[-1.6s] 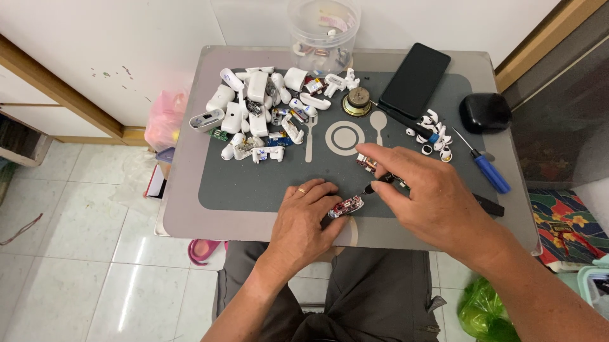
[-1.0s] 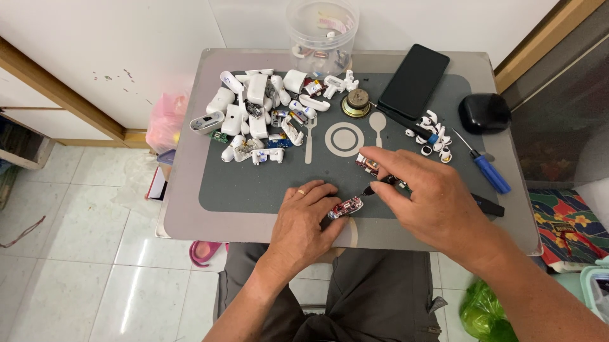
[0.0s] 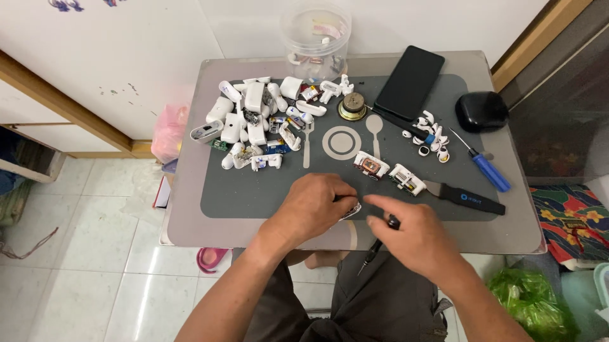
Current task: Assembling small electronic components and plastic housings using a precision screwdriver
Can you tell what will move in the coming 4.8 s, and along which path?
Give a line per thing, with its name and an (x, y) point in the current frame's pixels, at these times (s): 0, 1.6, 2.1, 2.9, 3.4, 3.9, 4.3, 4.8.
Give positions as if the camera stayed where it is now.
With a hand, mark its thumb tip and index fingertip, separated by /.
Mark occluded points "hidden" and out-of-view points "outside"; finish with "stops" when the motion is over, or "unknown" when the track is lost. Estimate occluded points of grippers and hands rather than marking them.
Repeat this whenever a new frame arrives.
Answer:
black precision screwdriver: (377, 245) (395, 236) (393, 237) (390, 232) (456, 204) (389, 209) (374, 210) (369, 208)
left hand: (354, 198)/(358, 201) (349, 72)/(347, 86) unknown
right hand: (373, 217)/(365, 195) (395, 209)/(395, 188) (397, 211)/(393, 192) (395, 208)/(395, 187) (442, 193)/(448, 164) (381, 209)/(392, 169) (367, 208)/(372, 176) (362, 203)/(365, 174)

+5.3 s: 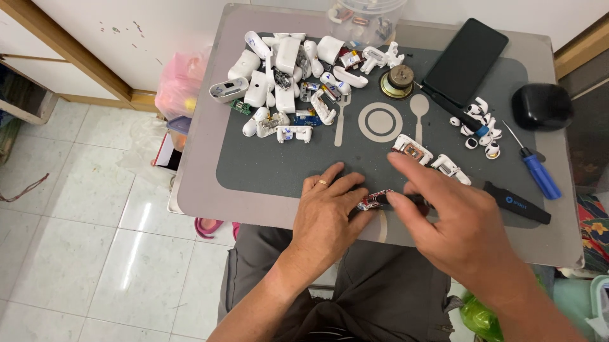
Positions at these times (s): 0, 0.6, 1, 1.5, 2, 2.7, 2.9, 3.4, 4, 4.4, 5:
black precision screwdriver: (405, 199) (384, 183) (382, 183) (381, 184) (380, 180) hidden hidden hidden (389, 175) (385, 181) (377, 178)
white earbud case insert with red circuit board: (375, 200) (369, 202) (371, 202) (368, 203) (366, 205) (365, 204) (362, 205) (367, 202) (374, 201) (373, 202) (365, 205)
right hand: (393, 195)/(396, 159) (384, 180)/(353, 147) (377, 176)/(353, 143) (378, 187)/(347, 155) (356, 178)/(356, 165) (362, 172)/(355, 160) (374, 189)/(333, 156) (372, 167)/(360, 159) (378, 166)/(368, 140) (377, 173)/(359, 155) (365, 178)/(357, 164)

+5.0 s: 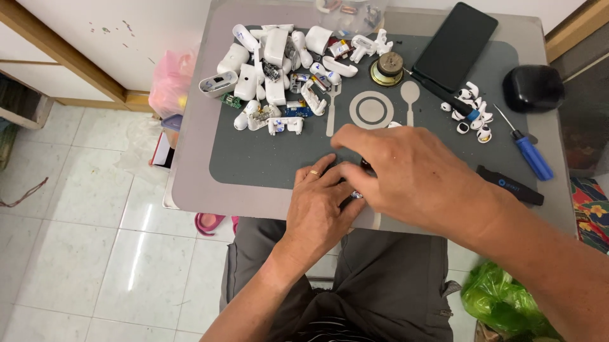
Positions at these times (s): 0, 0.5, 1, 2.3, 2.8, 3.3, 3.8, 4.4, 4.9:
black precision screwdriver: (366, 165) (374, 169) (382, 172) hidden hidden (406, 161) (412, 177) (423, 182) (437, 185)
left hand: (364, 195)/(365, 184) (364, 192)/(361, 193) (364, 196)/(360, 187) (366, 192)/(364, 187) (360, 191)/(361, 193) (362, 194)/(359, 190) (355, 200)/(358, 191) (357, 202)/(367, 183) (353, 201)/(341, 180)
right hand: (354, 166)/(347, 152) (352, 163)/(340, 160) (385, 172)/(365, 152) (361, 169)/(335, 160) (342, 159)/(355, 159) (411, 156)/(398, 127) (421, 169)/(412, 146) (435, 175)/(431, 151) (450, 179)/(456, 158)

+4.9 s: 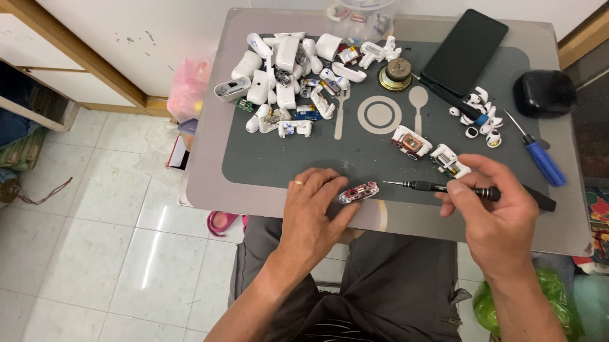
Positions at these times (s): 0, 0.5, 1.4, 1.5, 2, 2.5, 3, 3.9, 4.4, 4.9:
black precision screwdriver: (442, 188) (413, 189) (388, 181) (390, 181) (388, 178) (382, 178) hidden hidden (414, 165) (472, 240)
white earbud case insert with red circuit board: (359, 193) (360, 187) (359, 184) (359, 184) (361, 185) (359, 186) hidden hidden (363, 189) (376, 181)
left hand: (357, 201)/(346, 181) (349, 196)/(347, 194) (344, 193)/(344, 192) (344, 195)/(344, 192) (347, 198)/(347, 193) (348, 195)/(347, 192) (339, 196)/(344, 197) (343, 194)/(348, 192) (353, 199)/(349, 194) (369, 195)/(364, 181)
right hand: (454, 183)/(460, 162) (421, 188)/(420, 158) (386, 178)/(371, 150) (384, 186)/(374, 150) (383, 178)/(365, 145) (378, 175)/(358, 150) (332, 183)/(319, 160) (355, 159)/(350, 169) (396, 161)/(388, 129) (492, 173)/(479, 217)

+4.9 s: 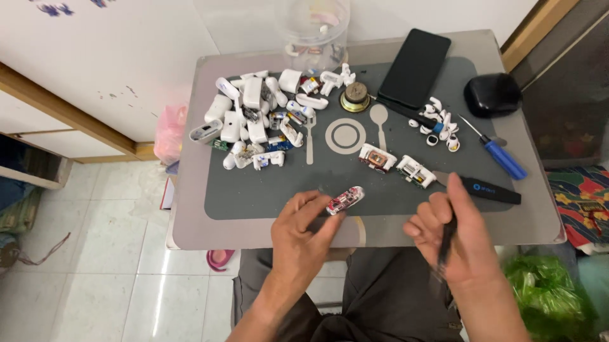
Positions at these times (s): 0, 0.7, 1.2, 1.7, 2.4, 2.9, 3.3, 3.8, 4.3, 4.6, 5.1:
black precision screwdriver: (445, 242) (401, 204) (396, 218) (398, 234) (403, 217) (402, 218) (399, 224) (402, 230) stops
white earbud case insert with red circuit board: (345, 199) (371, 198) (371, 202) (371, 203) (372, 193) (372, 194) (367, 196) (375, 193) stops
left hand: (341, 213)/(335, 201) (348, 210)/(349, 193) (362, 234)/(345, 211) (350, 200)/(357, 214) (347, 199)/(352, 194) (349, 196)/(351, 193) (345, 194)/(346, 198) (354, 197)/(356, 188) (353, 197)/(355, 192) (351, 195)/(353, 199) (353, 198)/(356, 207)
right hand: (453, 176)/(447, 220) (365, 201)/(364, 200) (362, 207)/(370, 201) (361, 213)/(376, 192) (363, 205)/(374, 181) (363, 207)/(373, 183) (360, 213)/(369, 187) (373, 204)/(376, 183) (373, 207)/(377, 184) stops

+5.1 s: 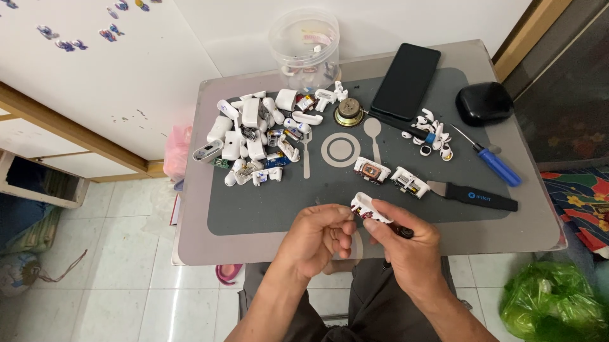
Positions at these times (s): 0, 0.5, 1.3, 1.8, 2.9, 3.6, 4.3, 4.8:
black precision screwdriver: (398, 244) (400, 240) (398, 240) (398, 242) (399, 238) (398, 258) (401, 255) (396, 237)
left hand: (349, 212)/(352, 221) (351, 212)/(356, 211) (347, 207)/(350, 206) (348, 212)/(350, 222) (346, 205)/(349, 212) (367, 223)/(359, 193) (359, 220)/(359, 206) (345, 219)/(353, 220)
right hand: (369, 223)/(373, 202) (370, 214)/(375, 192) (367, 217)/(373, 195) (367, 221)/(373, 198) (369, 215)/(373, 194) (385, 198)/(370, 214) (378, 213)/(365, 199) (365, 211)/(364, 197)

